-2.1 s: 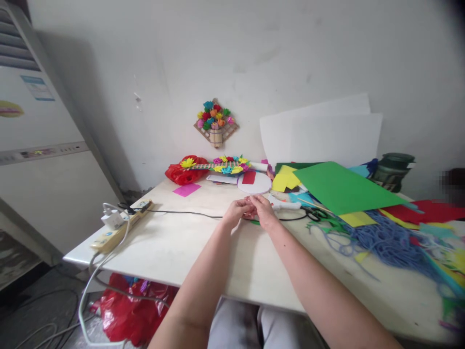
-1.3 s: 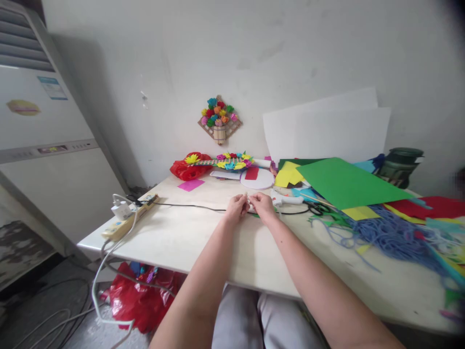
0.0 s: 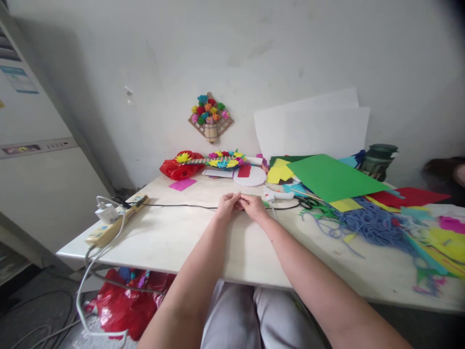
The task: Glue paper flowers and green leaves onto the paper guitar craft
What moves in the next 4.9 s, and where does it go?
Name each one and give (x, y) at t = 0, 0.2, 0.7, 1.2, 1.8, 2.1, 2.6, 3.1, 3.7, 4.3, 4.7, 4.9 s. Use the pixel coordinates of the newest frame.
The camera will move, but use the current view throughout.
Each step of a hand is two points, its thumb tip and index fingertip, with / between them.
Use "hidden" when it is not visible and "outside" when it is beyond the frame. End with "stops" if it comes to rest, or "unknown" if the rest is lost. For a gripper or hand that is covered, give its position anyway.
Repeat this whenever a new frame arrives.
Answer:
right hand: (240, 200)/(235, 201) (239, 203)/(235, 204) (237, 201)/(240, 210) (245, 190)/(240, 192) (250, 184)/(237, 192) (245, 190)/(239, 193) (243, 195)/(242, 195) (241, 197)/(241, 198) (245, 192)/(244, 193) (242, 190)/(236, 191) (239, 197)/(242, 205) (240, 195)/(242, 202)

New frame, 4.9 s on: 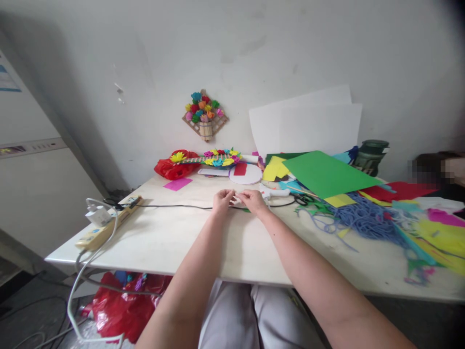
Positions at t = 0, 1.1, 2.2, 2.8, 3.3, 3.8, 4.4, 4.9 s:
green paper leaves: (248, 210) (248, 210) (248, 210) (248, 210) (248, 210) (248, 210) (248, 210) (243, 200)
white hot glue gun: (269, 193) (269, 193) (269, 193) (269, 193) (271, 203) (279, 194) stops
left hand: (236, 189)/(235, 194) (239, 191)/(240, 199) (241, 193)/(241, 196) (248, 196)/(251, 197) (236, 191)/(234, 196) (231, 207)/(236, 204) (240, 208)/(238, 204) (247, 209)/(244, 194)
right hand: (236, 193)/(238, 200) (235, 195)/(233, 192) (241, 189)/(240, 191) (253, 179)/(253, 184) (267, 171)/(270, 193) (255, 193)/(253, 192) (253, 196)/(246, 199) (249, 198)/(243, 195)

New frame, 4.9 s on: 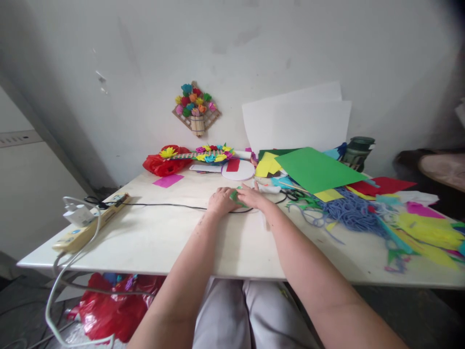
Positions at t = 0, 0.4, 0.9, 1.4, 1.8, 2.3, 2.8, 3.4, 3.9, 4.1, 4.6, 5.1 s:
green paper leaves: (234, 196) (238, 195) (236, 196) (234, 195) (237, 191) (226, 196) (224, 195) (218, 189) (238, 191) (240, 189) (232, 186) (225, 201)
left hand: (239, 205)/(236, 190) (238, 202)/(236, 189) (243, 206)/(234, 188) (240, 199)/(233, 187) (232, 195)/(237, 193) (219, 189)/(218, 189) (225, 195)/(220, 194) (220, 190)/(215, 191) (238, 194)/(234, 192) (237, 194)/(235, 189) (233, 190)/(230, 188) (224, 207)/(222, 204)
right hand: (242, 194)/(235, 192) (246, 197)/(243, 198) (243, 193)/(240, 184) (242, 190)/(236, 184) (248, 185)/(244, 184) (243, 192)/(239, 189) (235, 198)/(231, 199) (244, 189)/(241, 193) (249, 184)/(247, 187) stops

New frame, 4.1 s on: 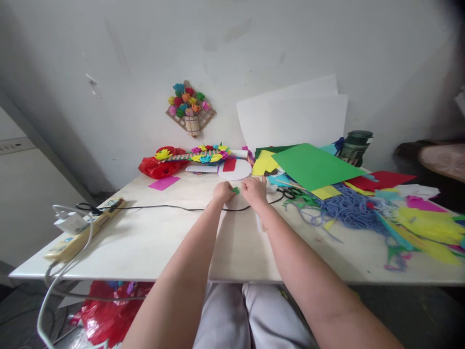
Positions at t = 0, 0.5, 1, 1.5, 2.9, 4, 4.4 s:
green paper leaves: (235, 190) (226, 188) (220, 203) (221, 203) (143, 199) stops
white hot glue gun: (270, 189) (270, 189) (270, 189) (270, 189) (270, 189) (254, 187) (236, 172)
left hand: (234, 195)/(232, 190) (229, 191)/(226, 189) (220, 209)/(218, 205) (220, 202)/(219, 196) unknown
right hand: (244, 184)/(242, 187) (245, 183)/(242, 186) (245, 185)/(242, 189) (245, 185)/(241, 189) (222, 198)/(219, 200) (261, 188)/(261, 184) (245, 183)/(243, 176)

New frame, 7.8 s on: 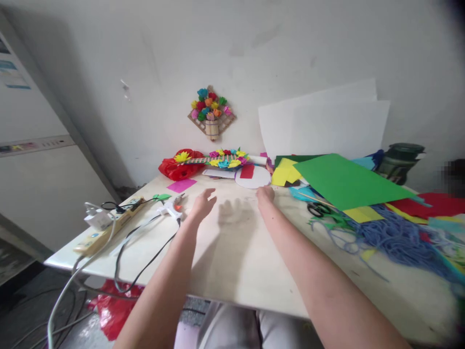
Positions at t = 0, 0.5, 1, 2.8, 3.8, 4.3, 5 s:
white paper guitar cutout: (253, 176) (253, 176) hidden (260, 204) (254, 202) (255, 198) (259, 196)
small red paper rectangle: (247, 172) (247, 172) hidden hidden (324, 205) stops
left hand: (215, 199)/(216, 192) (226, 184)/(230, 185) (225, 183)/(229, 184) (240, 199)/(239, 196) (233, 195)/(232, 190) (230, 193)/(234, 191) (245, 201)/(245, 198)
right hand: (259, 189)/(259, 184) (269, 183)/(269, 181) unknown

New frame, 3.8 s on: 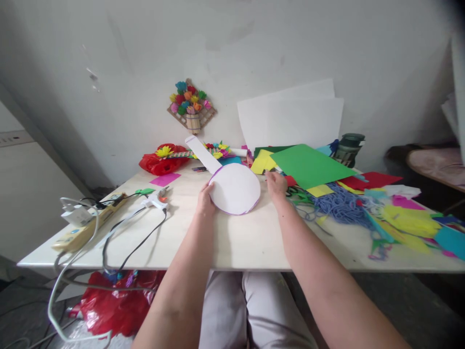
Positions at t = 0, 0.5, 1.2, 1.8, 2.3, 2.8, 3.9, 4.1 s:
left hand: (215, 184)/(214, 179) (212, 182)/(216, 180) (226, 188)/(226, 186) (228, 191)/(228, 187) (225, 189)/(217, 183) (222, 190)/(216, 186) (219, 195)/(216, 190) (219, 195)/(216, 189)
right hand: (267, 172)/(265, 177) (251, 181)/(251, 180) (255, 180)/(255, 177) (256, 184)/(257, 180) unknown

